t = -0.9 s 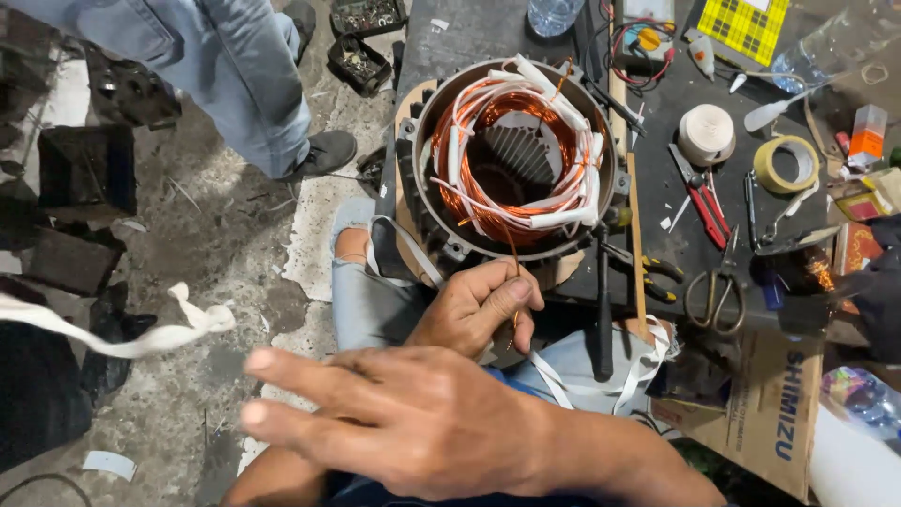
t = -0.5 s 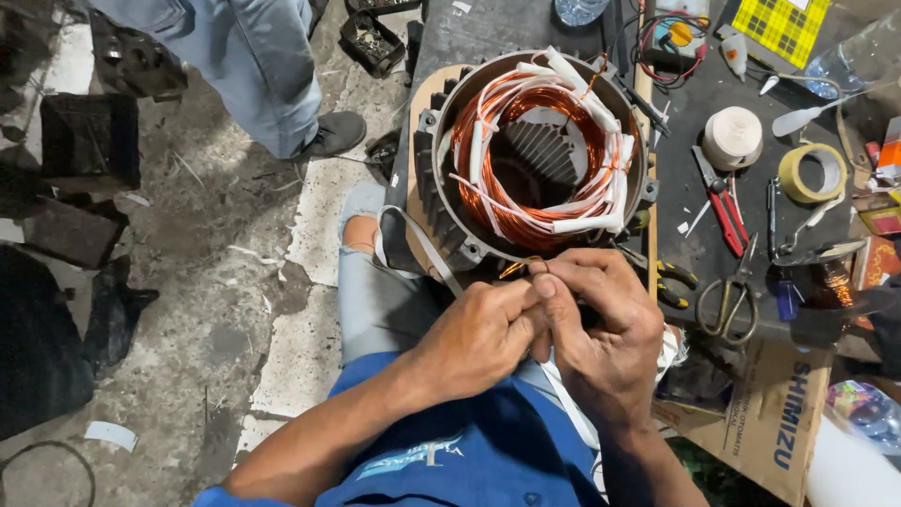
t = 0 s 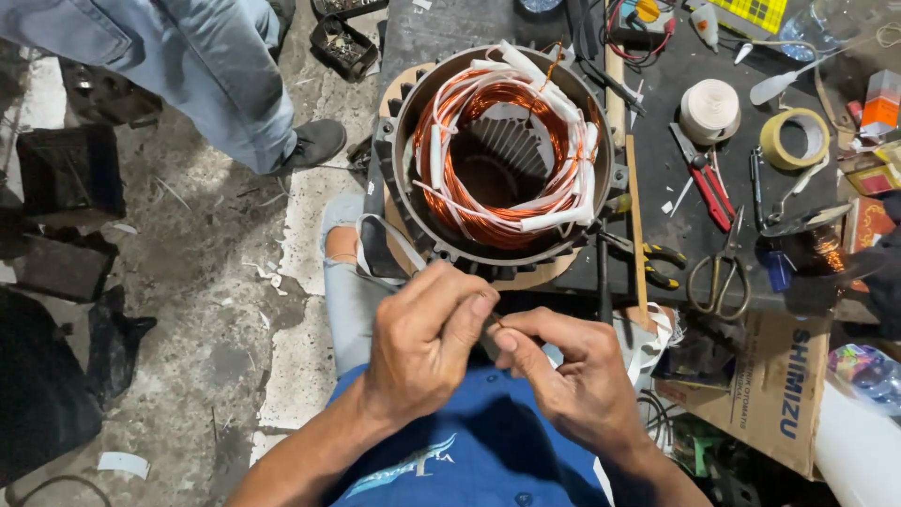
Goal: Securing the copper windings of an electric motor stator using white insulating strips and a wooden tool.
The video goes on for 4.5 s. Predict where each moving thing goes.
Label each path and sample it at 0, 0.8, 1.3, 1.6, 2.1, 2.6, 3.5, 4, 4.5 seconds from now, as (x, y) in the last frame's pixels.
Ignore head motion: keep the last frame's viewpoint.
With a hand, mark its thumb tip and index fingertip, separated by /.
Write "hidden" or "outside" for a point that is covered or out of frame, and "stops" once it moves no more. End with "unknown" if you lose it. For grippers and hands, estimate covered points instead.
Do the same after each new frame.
long white insulating strip: (491, 330) (466, 325) (512, 269) (502, 279) (495, 278) (494, 285) (520, 276) (526, 291) (527, 275)
thin copper wire needle: (491, 321) (520, 267) (597, 221) (535, 253) (519, 241) (510, 256) (540, 260) (518, 268) (506, 256)
left hand: (486, 295)/(490, 303) (460, 241)/(494, 259) (513, 289)/(515, 286) (511, 282)/(525, 279) (507, 294)/(514, 289) (502, 293)/(504, 293) (504, 282)/(537, 275) (511, 300)/(557, 279) (521, 283)/(545, 275)
right hand: (502, 335)/(491, 342) (495, 330)/(476, 340) (559, 293)/(541, 292) (528, 305)/(516, 320) (521, 301)/(512, 291) (526, 294)/(520, 284) (555, 305)/(549, 315) (545, 309)/(536, 316) (524, 299)/(548, 258)

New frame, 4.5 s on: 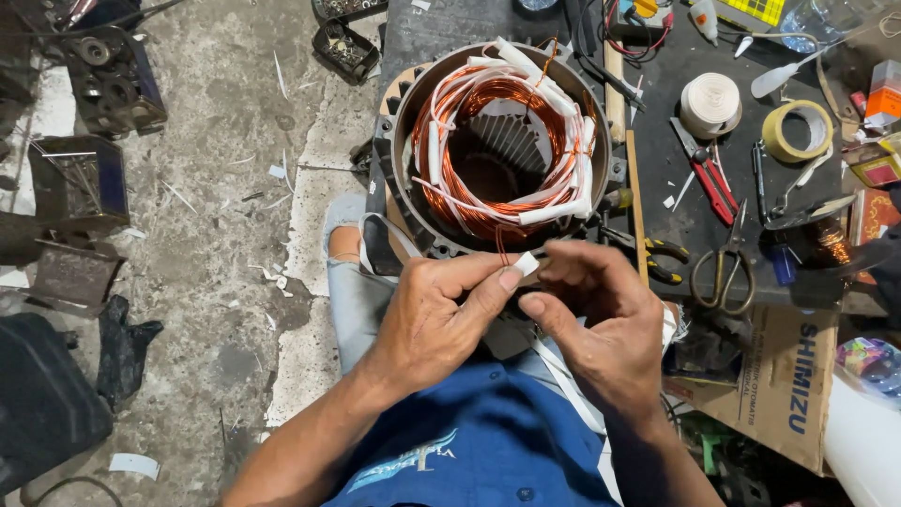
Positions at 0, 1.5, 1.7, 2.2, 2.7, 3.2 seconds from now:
long white insulating strip: (524, 266) (495, 326) (542, 364) (552, 349) (543, 326) (570, 323)
thin copper wire needle: (503, 248) (492, 236) (611, 299) (636, 354) (685, 369) hidden
left hand: (517, 274)/(542, 265) (501, 253)/(514, 242) (526, 288)/(541, 266) (546, 330)/(552, 318) (549, 336)/(525, 346) (530, 344)/(527, 308)
right hand: (522, 291)/(545, 249) (516, 348)/(514, 354) (573, 357)/(558, 297) (567, 329)/(563, 318) (579, 323)/(563, 312) (718, 287)/(691, 283)

